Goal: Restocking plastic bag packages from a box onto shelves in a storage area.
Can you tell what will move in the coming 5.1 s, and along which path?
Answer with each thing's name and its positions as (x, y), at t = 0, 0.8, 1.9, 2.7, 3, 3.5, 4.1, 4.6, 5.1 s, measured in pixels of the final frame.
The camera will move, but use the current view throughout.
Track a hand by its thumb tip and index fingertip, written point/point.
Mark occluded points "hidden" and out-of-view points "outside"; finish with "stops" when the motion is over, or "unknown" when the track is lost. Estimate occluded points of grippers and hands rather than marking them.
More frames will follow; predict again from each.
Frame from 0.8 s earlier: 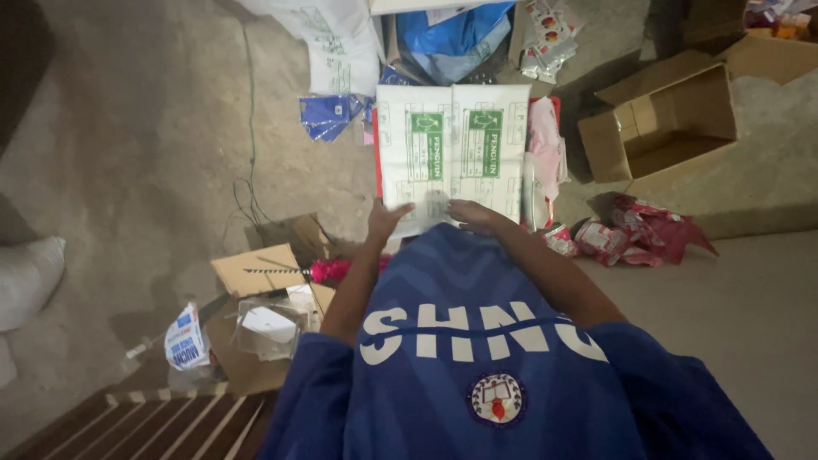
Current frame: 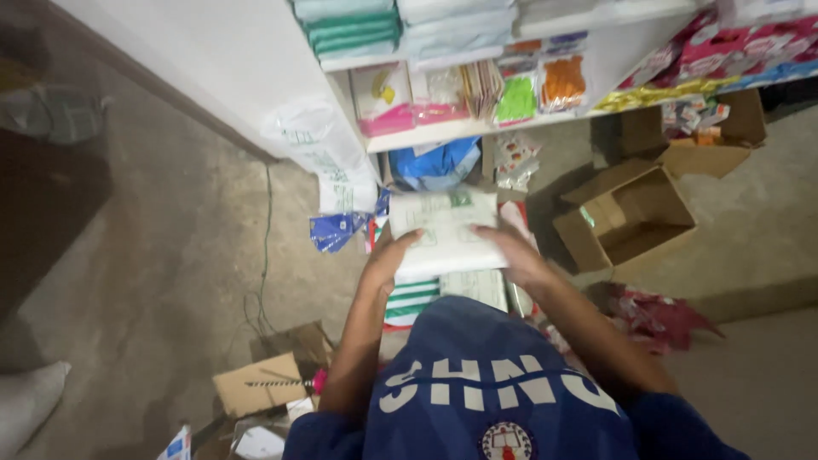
white Penguin plastic bag package with green label: (444, 233) outside outside outside outside outside outside outside hidden
left hand: (420, 235)/(416, 214) (422, 55)/(407, 35) (424, 18)/outside (423, 21)/outside (408, 36)/outside (403, 58)/(440, 19) (400, 81)/(408, 84) (401, 80)/(394, 71) (390, 194)/(383, 187)
right hand: (474, 230)/(468, 221) (486, 111)/(523, 23) (460, 50)/outside (468, 40)/outside (468, 21)/outside (447, 71)/(454, 17) (480, 61)/(487, 62) (479, 71)/(478, 60) (519, 172)/(517, 162)

